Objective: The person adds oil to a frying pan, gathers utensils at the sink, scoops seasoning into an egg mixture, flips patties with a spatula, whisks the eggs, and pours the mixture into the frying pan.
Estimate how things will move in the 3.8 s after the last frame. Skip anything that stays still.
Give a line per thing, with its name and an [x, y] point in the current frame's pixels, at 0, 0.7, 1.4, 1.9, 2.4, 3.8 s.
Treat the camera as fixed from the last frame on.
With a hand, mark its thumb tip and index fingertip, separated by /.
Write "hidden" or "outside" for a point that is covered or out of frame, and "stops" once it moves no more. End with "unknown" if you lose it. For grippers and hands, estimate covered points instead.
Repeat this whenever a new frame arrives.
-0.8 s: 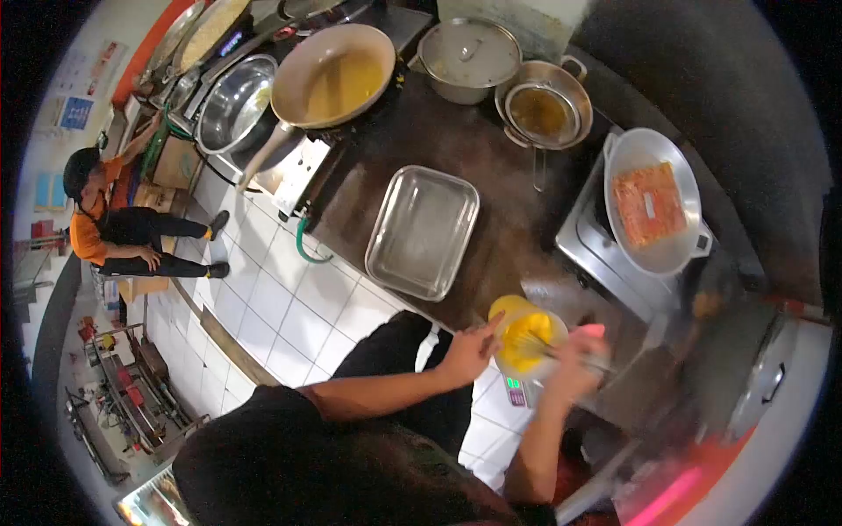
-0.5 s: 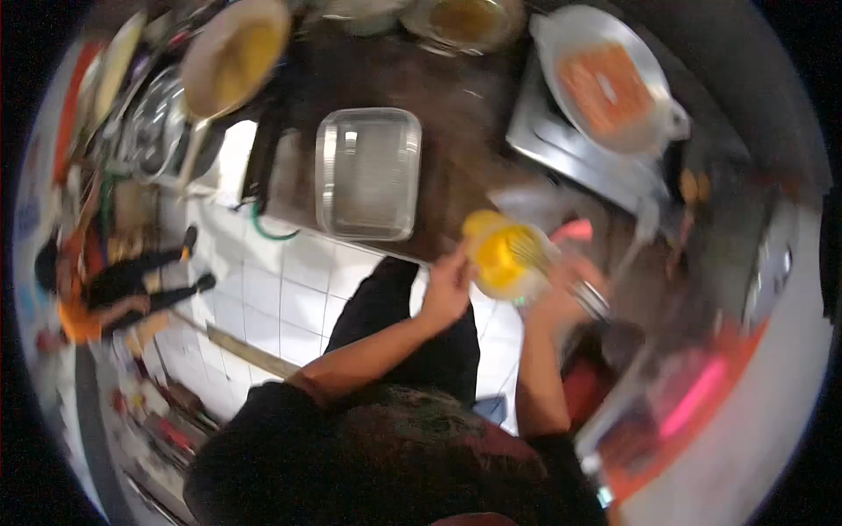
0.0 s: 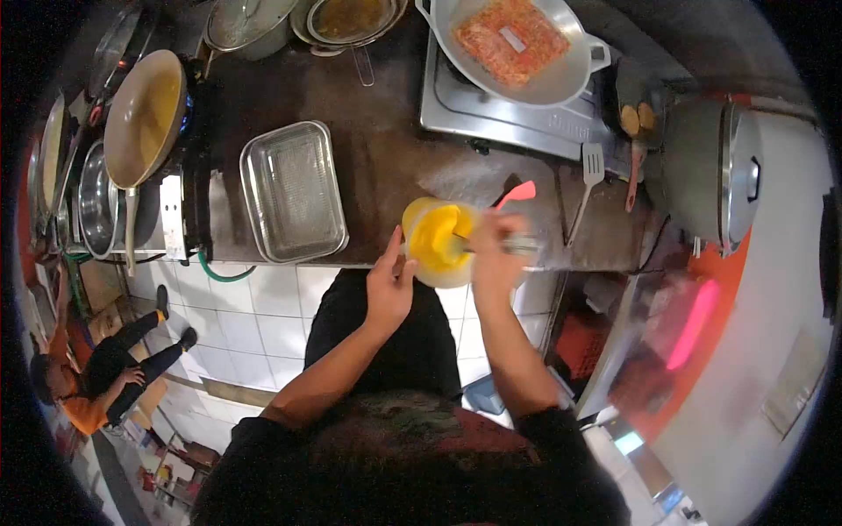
translucent plastic measuring jug: [441, 241] [448, 241] [443, 249] [440, 253] [383, 291] [38, 270]
metal balloon whisk: [489, 245] [517, 269] [475, 262] [473, 268] [425, 299] hidden
left hand: [415, 260]/[399, 228] [414, 265]/[399, 238] [415, 264]/[401, 246] [408, 259]/[405, 222] [344, 312]/[325, 270] unknown
right hand: [485, 224]/[494, 227] [511, 236]/[511, 249] [467, 242]/[476, 253] [488, 239]/[490, 258] [398, 260]/[425, 277] unknown

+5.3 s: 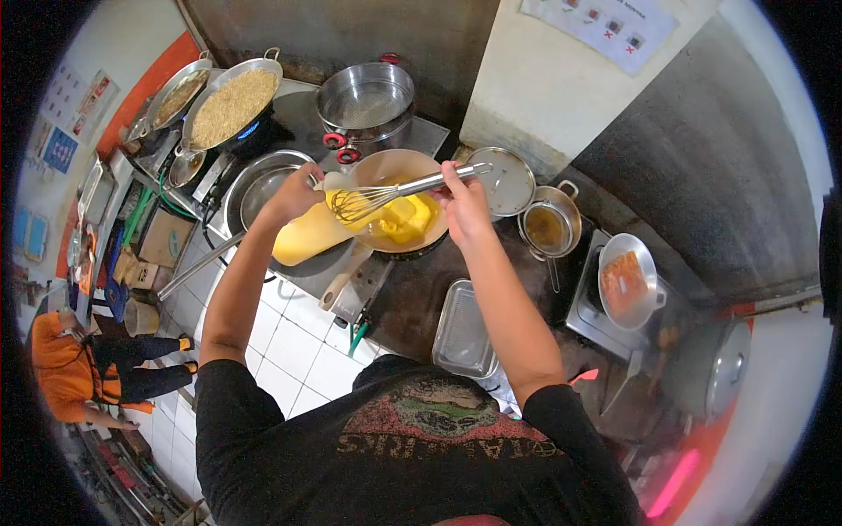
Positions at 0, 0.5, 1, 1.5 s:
translucent plastic measuring jug: [317, 226] [323, 227] [311, 220] [320, 204]
metal balloon whisk: [405, 188] [448, 187] [464, 212] [467, 224]
left hand: [322, 195]/[321, 180] [327, 202]/[325, 183] [345, 205]/[345, 185] [363, 214]/[371, 197]
right hand: [448, 165]/[447, 168] [495, 177]/[493, 178] [502, 204]/[503, 205] [501, 215]/[501, 217]

